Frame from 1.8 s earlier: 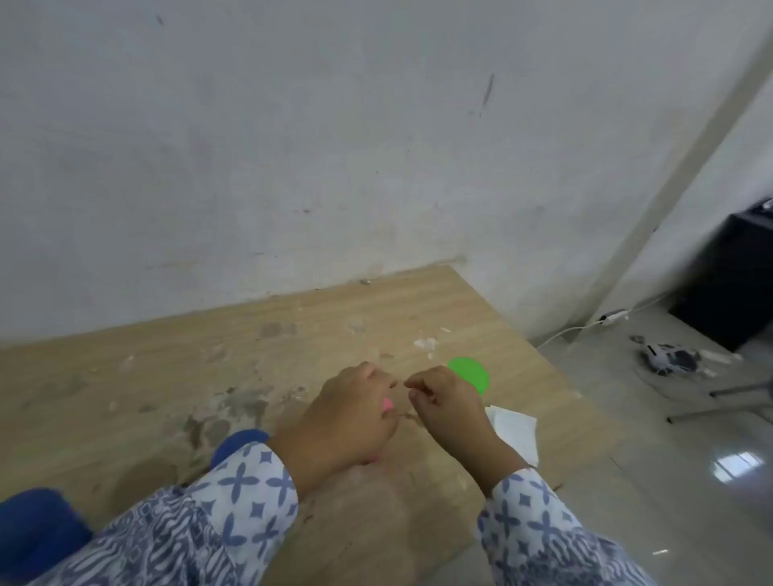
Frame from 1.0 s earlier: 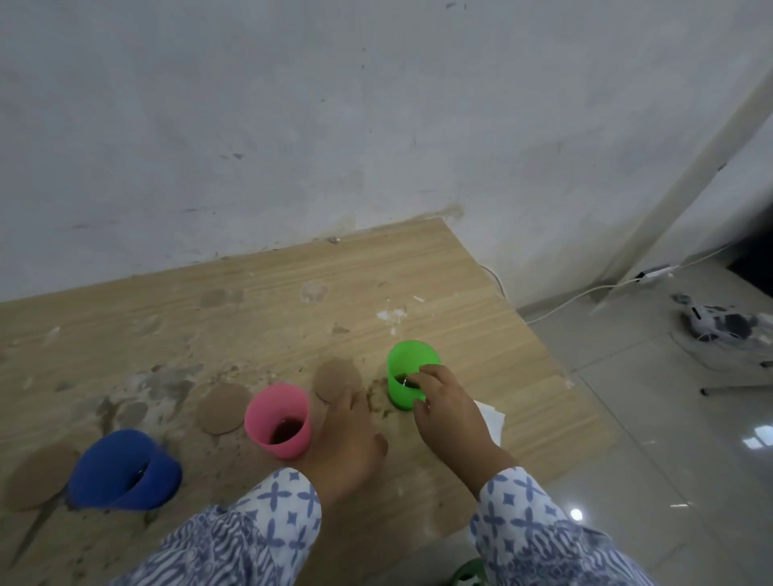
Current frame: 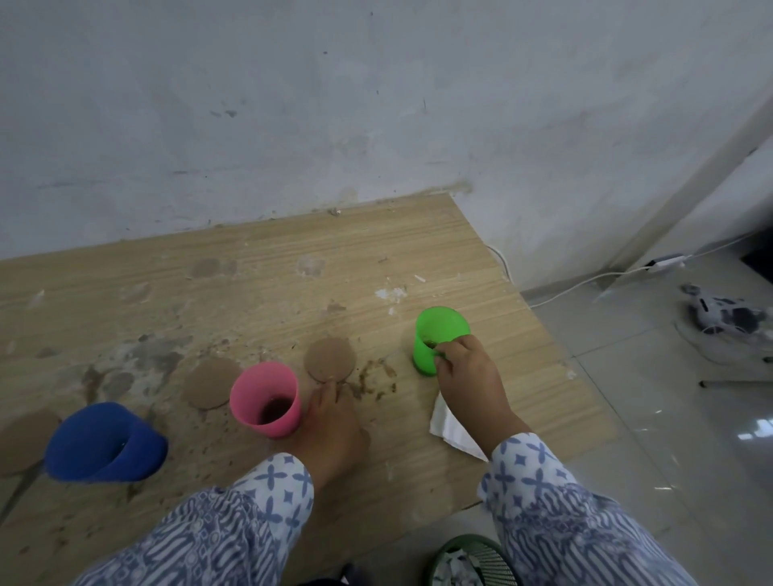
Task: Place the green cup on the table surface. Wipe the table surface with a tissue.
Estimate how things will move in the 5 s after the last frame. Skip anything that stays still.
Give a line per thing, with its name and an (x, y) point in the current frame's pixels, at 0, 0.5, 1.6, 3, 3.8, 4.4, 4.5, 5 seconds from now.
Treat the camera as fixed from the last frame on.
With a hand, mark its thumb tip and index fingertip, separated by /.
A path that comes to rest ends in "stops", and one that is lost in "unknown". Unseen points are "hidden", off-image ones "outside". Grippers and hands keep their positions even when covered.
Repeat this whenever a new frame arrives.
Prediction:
white tissue: (454, 429) (454, 429) (477, 407) (369, 405) (372, 366) (375, 386) (380, 380) (380, 377)
left hand: (360, 422)/(348, 388) (378, 427)/(369, 391) (454, 396)/(456, 395) (358, 401)/(362, 400) (346, 445)/(347, 412) (350, 439)/(345, 407) stops
right hand: (442, 353)/(440, 346) (468, 359)/(454, 334) (458, 444)/(452, 435) (392, 395)/(382, 388) (369, 385)/(358, 361) (371, 415)/(368, 401) (375, 399)/(373, 383) (373, 398)/(371, 380)

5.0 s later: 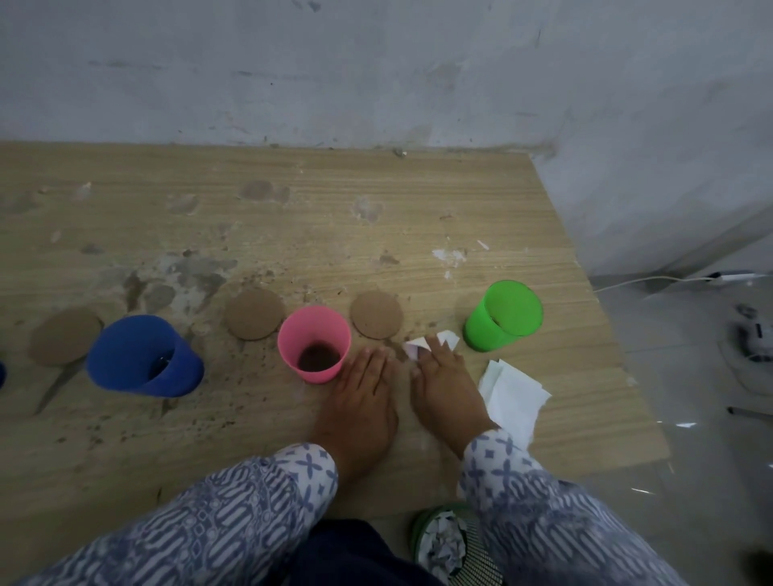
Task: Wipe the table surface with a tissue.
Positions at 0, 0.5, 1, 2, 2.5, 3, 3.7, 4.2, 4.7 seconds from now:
white tissue: (431, 344) (428, 334) (427, 330) (415, 339) (414, 342) (417, 347) (426, 321) (424, 321) (407, 340)
right hand: (417, 364)/(415, 344) (411, 355)/(408, 337) (410, 349)/(408, 333) (403, 361)/(395, 347) (400, 367)/(396, 351) (405, 378)/(399, 370) (408, 348)/(408, 338) (416, 347)/(415, 344) (401, 374)/(397, 368)

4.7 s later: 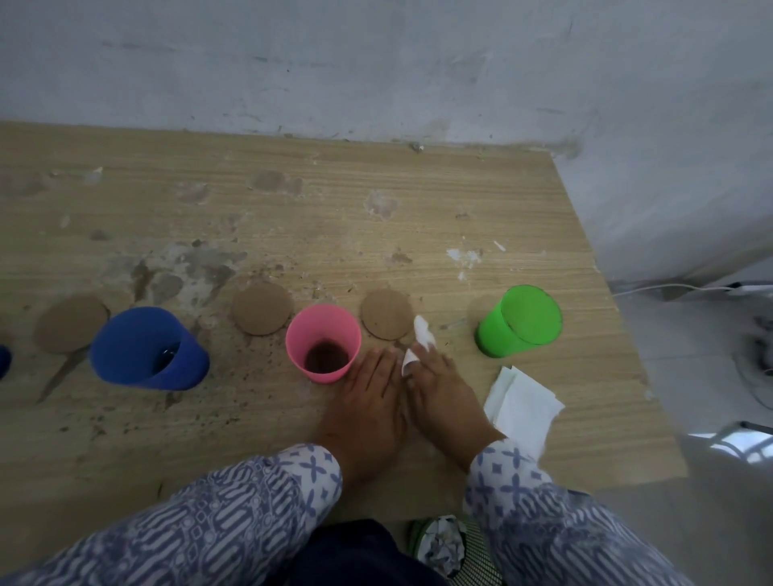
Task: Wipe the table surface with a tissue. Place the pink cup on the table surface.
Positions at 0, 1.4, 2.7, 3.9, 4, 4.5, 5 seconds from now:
white tissue: (418, 342) (455, 339) (429, 355) (491, 463) (505, 504) outside outside
left hand: (398, 403)/(395, 365) (395, 409)/(392, 368) (406, 396)/(412, 362) (468, 455)/(485, 462) (488, 491)/(501, 498) outside outside/(476, 569)
right hand: (410, 378)/(406, 371) (441, 370)/(438, 364) (427, 364)/(422, 363) (487, 469)/(500, 442) (499, 510)/(503, 486) outside outside

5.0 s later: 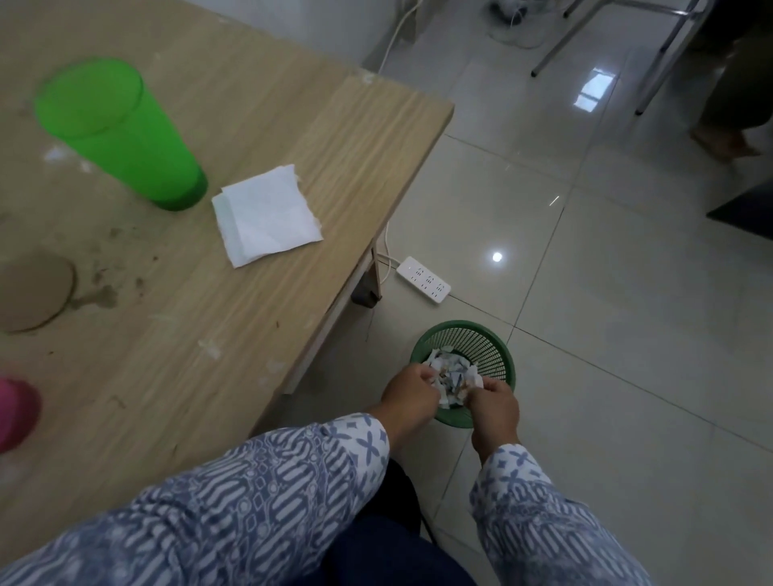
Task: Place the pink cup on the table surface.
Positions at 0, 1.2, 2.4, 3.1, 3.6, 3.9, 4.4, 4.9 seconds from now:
green plastic cup: (121, 133) (121, 133) (121, 133) (121, 133) (121, 133) (121, 133) (113, 123) outside
round brown cardboard coaster: (30, 290) (30, 290) (28, 284) (75, 261) (92, 247) (84, 245) (69, 240) hidden
left hand: (433, 390)/(433, 369) (122, 321)/(122, 283) (59, 278)/outside (105, 253)/outside (137, 241)/(26, 224) (156, 181)/(19, 153) (141, 155)/(61, 114) (53, 209)/outside
right hand: (468, 391)/(466, 383) (111, 314)/(37, 309) (85, 261)/(109, 272) (116, 251)/(126, 269) (136, 227)/(142, 245) (198, 184)/(180, 158) (143, 160)/(101, 93) (61, 225)/outside

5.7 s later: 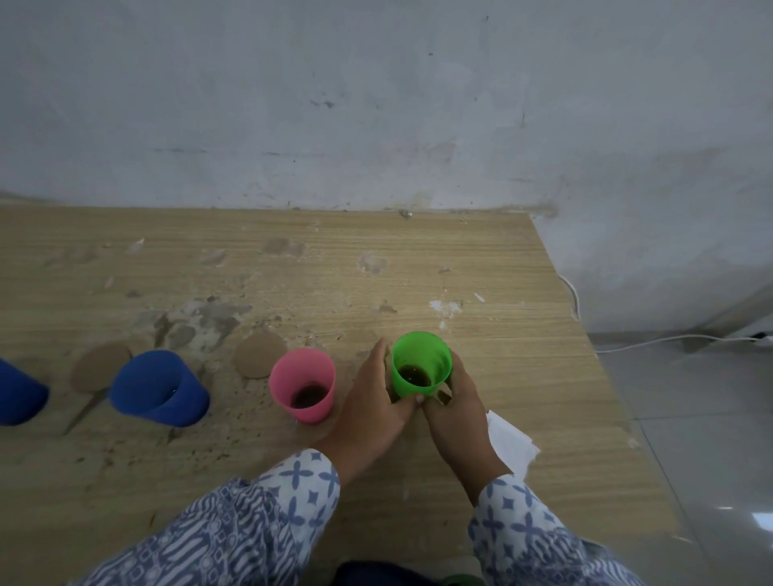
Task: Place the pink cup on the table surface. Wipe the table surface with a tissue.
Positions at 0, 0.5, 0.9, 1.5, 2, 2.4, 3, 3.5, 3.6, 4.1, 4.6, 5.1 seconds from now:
pink plastic cup: (304, 384) (304, 384) (304, 384) (305, 382) (318, 385) (359, 403) (359, 401) (341, 398) stops
left hand: (425, 395)/(388, 334) (403, 376)/(373, 309) (295, 383)/(262, 319) (279, 401)/(285, 345) (282, 410)/(304, 360) (317, 433)/(342, 372) (320, 435)/(336, 368) (300, 418)/(306, 352) (296, 418)/(306, 352) (395, 488)/(430, 440) (477, 444)/(483, 411) (491, 427)/(497, 430)
right hand: (422, 396)/(433, 350) (429, 368)/(433, 324) (311, 387)/(309, 342) (279, 404)/(336, 347) (290, 407)/(343, 359) (329, 428)/(386, 383) (328, 428)/(385, 380) (331, 431)/(393, 396) (337, 437)/(395, 401) (431, 464)/(447, 437) (494, 475)/(493, 464) (499, 476)/(495, 453)

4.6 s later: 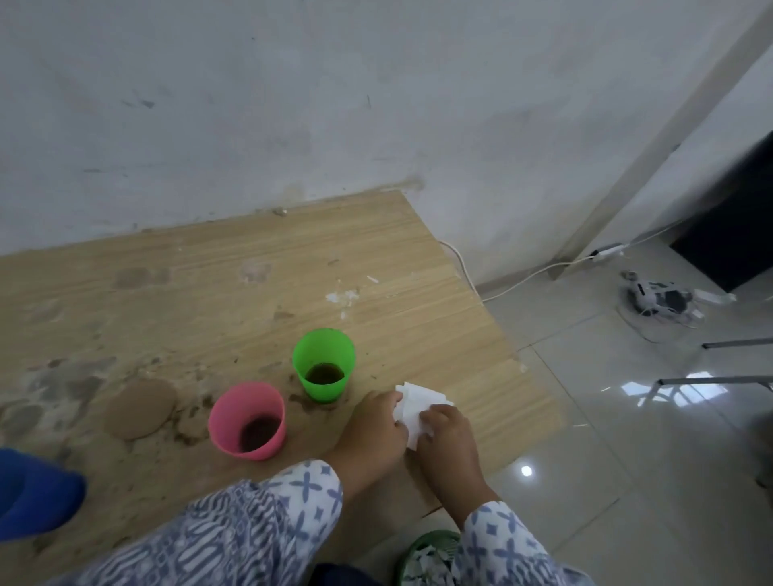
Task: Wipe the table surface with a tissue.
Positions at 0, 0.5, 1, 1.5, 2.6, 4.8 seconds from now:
white tissue: (418, 408) (425, 407) (425, 408) (423, 412) (423, 409) (188, 416)
left hand: (399, 418)/(399, 385) (408, 398)/(414, 398) (414, 394)/(406, 389) (413, 413)/(408, 414) (411, 398)/(412, 403) (133, 483)/(125, 428)
right hand: (421, 440)/(419, 430) (426, 439)/(418, 419) (429, 442)/(421, 422) (438, 432)/(429, 416) (431, 405)/(431, 379) (160, 461)/(162, 424)

